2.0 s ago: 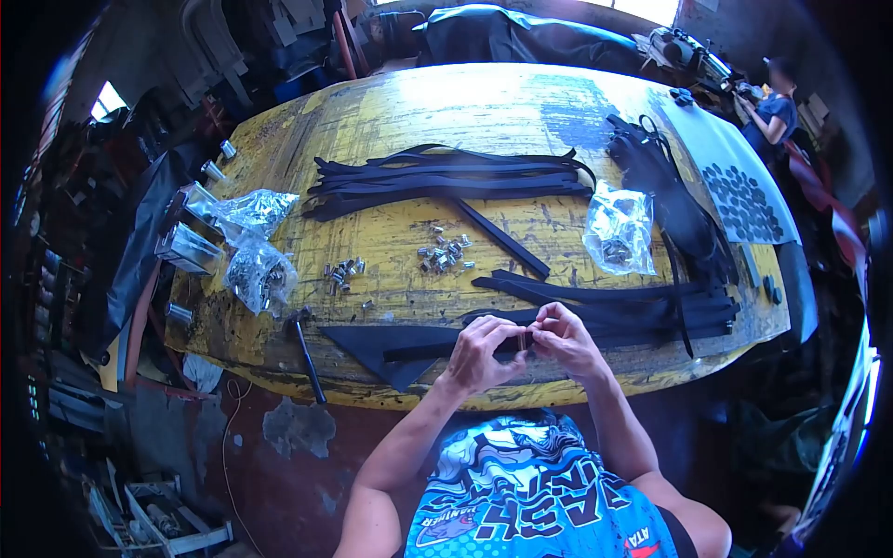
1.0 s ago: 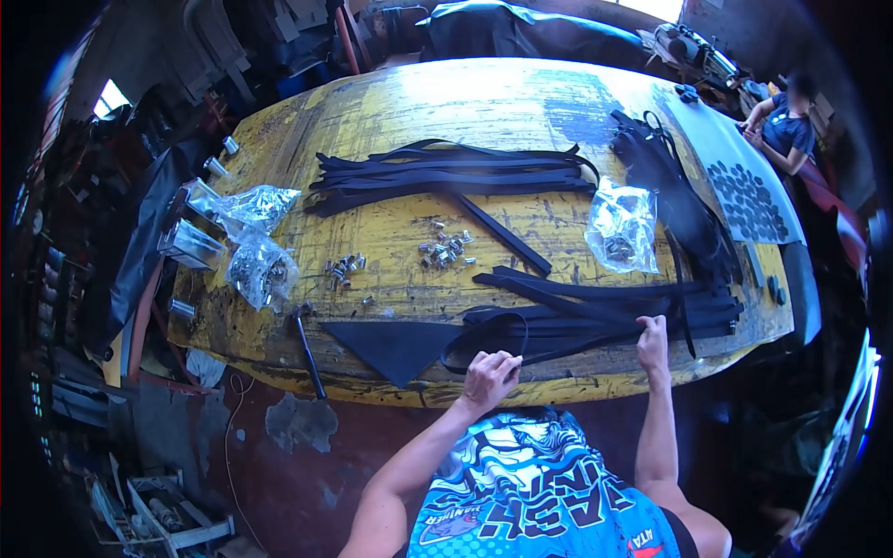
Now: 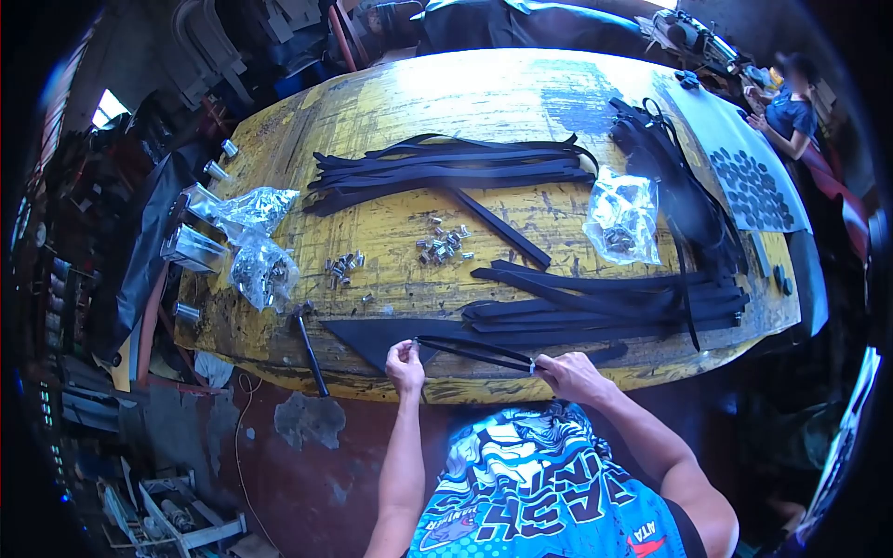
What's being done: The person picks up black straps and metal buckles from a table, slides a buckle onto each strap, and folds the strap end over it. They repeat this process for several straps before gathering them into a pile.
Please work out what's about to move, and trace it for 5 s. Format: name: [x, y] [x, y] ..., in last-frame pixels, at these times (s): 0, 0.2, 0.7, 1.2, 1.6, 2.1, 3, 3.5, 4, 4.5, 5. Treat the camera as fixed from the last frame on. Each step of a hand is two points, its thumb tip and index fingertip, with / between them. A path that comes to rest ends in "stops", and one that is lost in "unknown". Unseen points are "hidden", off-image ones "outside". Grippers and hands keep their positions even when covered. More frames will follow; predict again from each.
black strap with metal slider: [486, 353] [505, 372] [491, 355] [535, 373] [564, 364] [661, 367] [706, 180] hidden hidden hidden hidden
black strap with metal slider: hidden hidden hidden hidden hidden hidden hidden hidden [604, 311] [534, 319] [537, 330]
metal buckle ring: [416, 340] [441, 356] [439, 348] [461, 361] [489, 356] hidden hidden hidden hidden hidden hidden
left hand: [416, 347]/[410, 343] [432, 355]/[428, 333] [525, 391]/[526, 373] [540, 384]/[535, 369] [555, 367]/[554, 359] [592, 348]/[595, 361] [548, 362]/[553, 360] [582, 351]/[583, 347] [567, 298]/[569, 288] [429, 323]/[427, 314] [402, 329]/[401, 321]
right hand: [539, 375]/[543, 368] [536, 374]/[540, 366] [534, 389]/[533, 381] [556, 378]/[550, 370] [583, 373]/[578, 363] [739, 373]/[721, 364] [744, 185]/[746, 186] [644, 323]/[647, 312] [635, 333]/[637, 325] [616, 318]/[617, 314] [694, 308]/[698, 301]

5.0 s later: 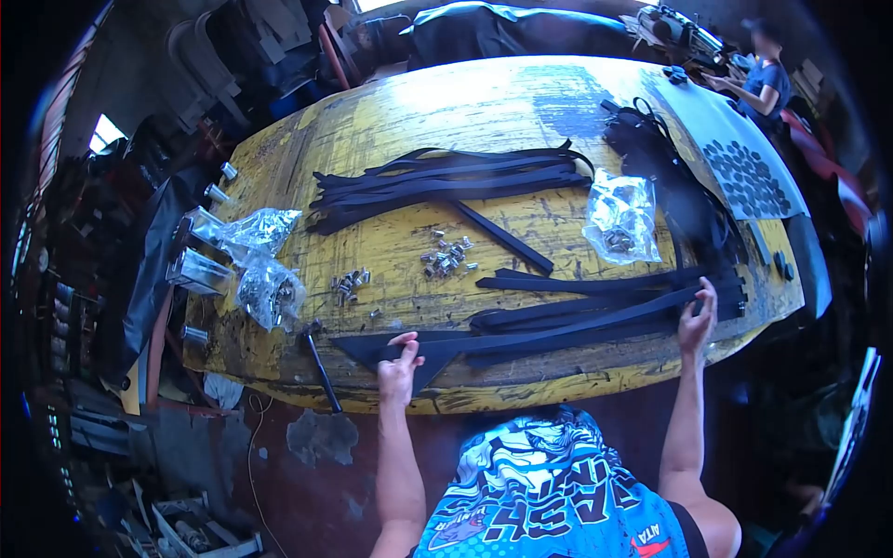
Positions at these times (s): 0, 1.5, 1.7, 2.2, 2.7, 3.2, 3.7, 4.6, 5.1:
black strap with metal slider: [544, 335] [552, 332] [561, 336] [513, 349] [504, 355] [459, 363] [461, 370] [461, 382] [465, 385]
metal buckle ring: hidden hidden [436, 263] [403, 314] [375, 348] [379, 345] [384, 338] [404, 352] [428, 357]
left hand: [413, 342]/[411, 334] [444, 280]/[439, 274] [447, 273]/[442, 270] [408, 317]/[406, 311] [372, 357]/[371, 343] [371, 358]/[373, 341] [381, 351]/[381, 335] [397, 360]/[394, 345] [422, 362]/[421, 347]
right hand: [696, 302]/[699, 295] [477, 323]/[475, 322] [482, 328]/[481, 326] [430, 352]/[426, 342] [414, 355]/[413, 354] [418, 348]/[414, 349] [429, 344]/[425, 346] [424, 358]/[419, 364] [432, 357]/[427, 364]

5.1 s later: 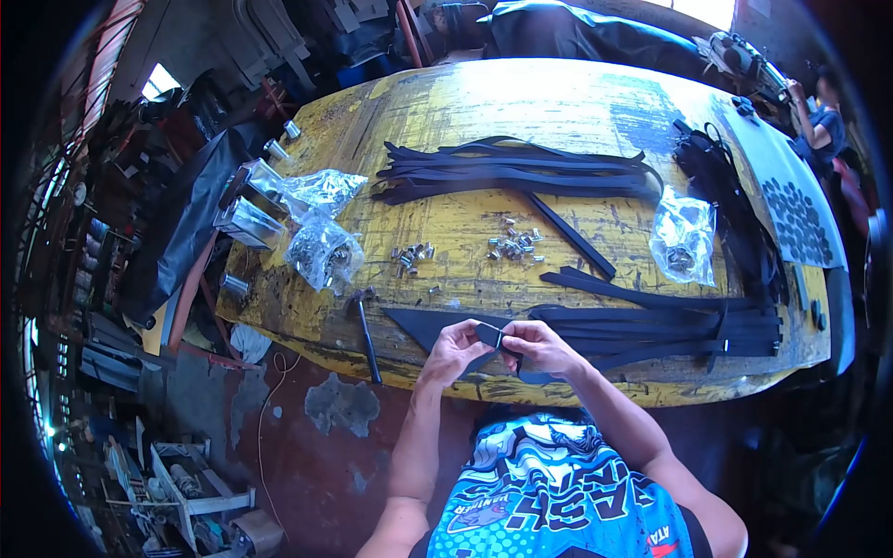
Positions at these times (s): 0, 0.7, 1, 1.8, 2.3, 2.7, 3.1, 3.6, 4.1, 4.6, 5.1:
black strap with metal slider: [530, 372] [472, 342] [485, 309] [507, 330] [521, 336] [545, 343] [545, 348] [539, 351] [546, 352] [552, 345] [549, 336]
metal buckle ring: [498, 339] [469, 336] [473, 334] [487, 325] [492, 325] hidden hidden hidden hidden hidden hidden
left hand: [490, 344]/[492, 329] [489, 346]/[483, 335] [488, 337]/[484, 330] [438, 269]/[454, 260] [444, 253]/[483, 244] [549, 332]/[548, 336] [539, 340]/[537, 344] [530, 341]/[525, 344] [541, 341]/[536, 349] [549, 334]/[548, 337] [567, 347]/[564, 324]
right hand: [504, 340]/[496, 347] [467, 329]/[462, 328] [508, 284]/[497, 282] [581, 357]/[590, 342] [608, 391]/[617, 394] [607, 363]/[611, 351] [570, 362]/[567, 329] [565, 371]/[558, 337] [563, 371]/[554, 338] [568, 356]/[572, 335] [602, 320]/[612, 310]

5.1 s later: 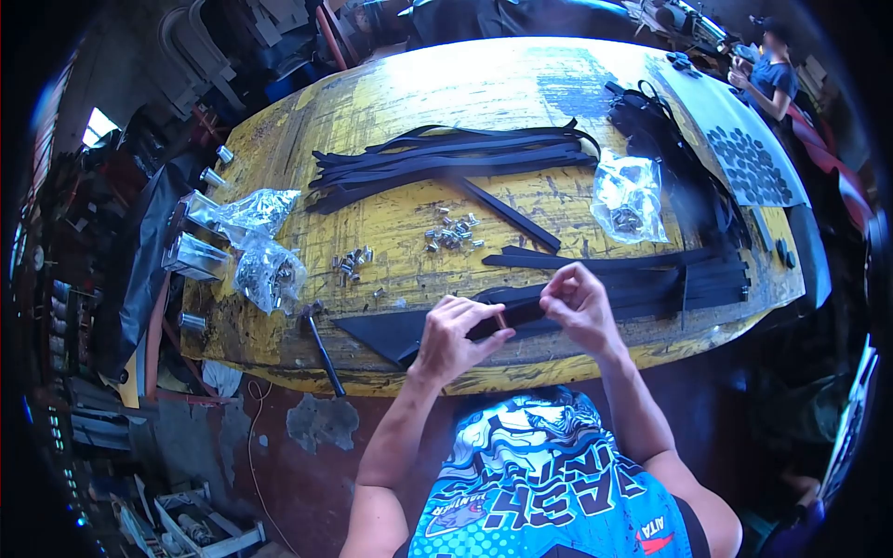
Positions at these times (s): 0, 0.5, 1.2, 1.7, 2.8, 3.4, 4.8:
black strap with metal slider: [488, 324] [534, 319] [506, 326] [493, 317] [513, 314] [559, 329] [791, 270]
metal buckle ring: hidden hidden [490, 338] [420, 312] [471, 319] [493, 315] hidden
left hand: [509, 333]/[501, 309] [495, 341]/[487, 329] [492, 342]/[482, 340] [420, 319]/[416, 312] [550, 354]/[545, 334] [572, 337]/[570, 327] [684, 319]/[683, 274]
right hand: [542, 298]/[552, 286] [659, 280]/[653, 275] [536, 337]/[538, 328] [547, 330]/[551, 321] [551, 350]/[551, 343] [590, 336]/[590, 329] [804, 288]/[798, 264]

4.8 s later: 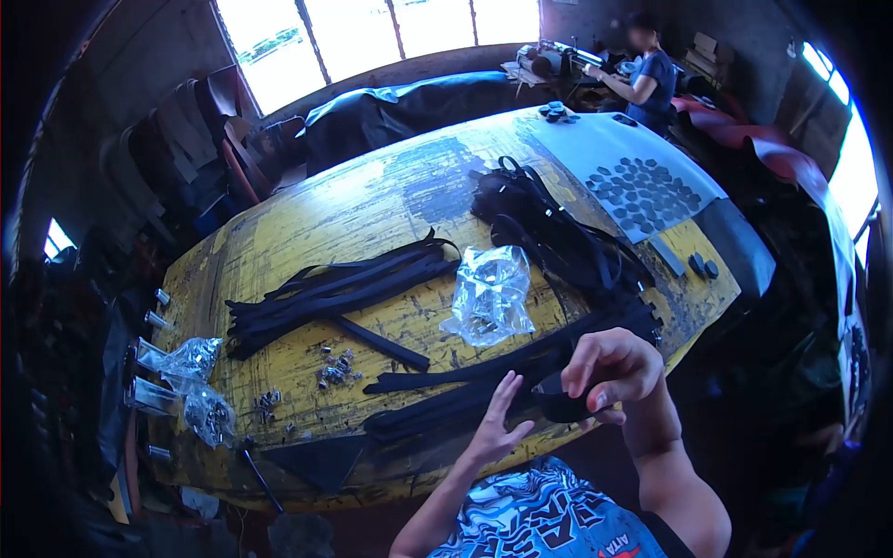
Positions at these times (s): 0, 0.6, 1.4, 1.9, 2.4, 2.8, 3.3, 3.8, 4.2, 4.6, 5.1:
black strap with metal slider: [558, 398] [579, 372] [546, 164] [558, 211] hidden hidden hidden hidden hidden hidden hidden
black strap with metal slider: hidden hidden hidden hidden hidden [494, 415] [443, 434] [403, 450] [362, 458] [363, 450] [336, 456]
metal buckle ring: hidden hidden hidden hidden hidden hidden hidden hidden hidden [338, 391] [284, 432]
left hand: [532, 421]/[519, 378] [497, 427]/[512, 431] [458, 443]/[478, 443] [458, 450]/[471, 446] [464, 425]/[459, 418] [469, 429]/[462, 425] [354, 470]/[342, 471] [325, 472]/[326, 469] [338, 392]/[330, 376] [343, 395]/[341, 391] [287, 439]/[285, 432]
right hand: [595, 409]/[571, 387] [679, 331]/[673, 311] [527, 132]/[511, 110] [595, 222]/[601, 193] [572, 329]/[574, 326] [530, 411]/[531, 405] [501, 412]/[511, 404] [343, 481]/[332, 465] [337, 466]/[341, 461] [342, 453]/[339, 444] [315, 447]/[323, 449]

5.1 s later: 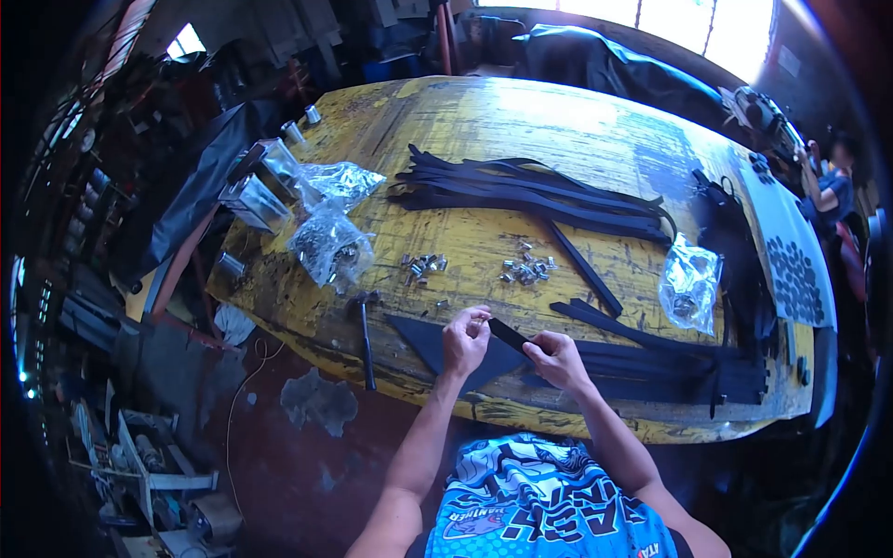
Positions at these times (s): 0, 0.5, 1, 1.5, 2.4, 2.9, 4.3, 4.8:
black strap with metal slider: [544, 365] [534, 358] [536, 362] [535, 359] [529, 361] [498, 341] [581, 358] [533, 370]
metal buckle ring: [487, 312] [496, 322] [498, 324] [499, 326] [513, 350] [493, 347] hidden hidden
left hand: [486, 322]/[488, 313] [498, 332]/[488, 327] [504, 331]/[492, 329] [501, 331]/[491, 328] [513, 348]/[507, 344] [488, 355]/[486, 354] [595, 362]/[601, 347] [586, 367]/[590, 368]
right hand: [526, 346]/[528, 351] [533, 350]/[528, 352] [536, 352]/[531, 355] [538, 352]/[533, 355] [524, 337]/[518, 335] [508, 316]/[498, 315] [622, 370]/[619, 361] [613, 377]/[613, 356]

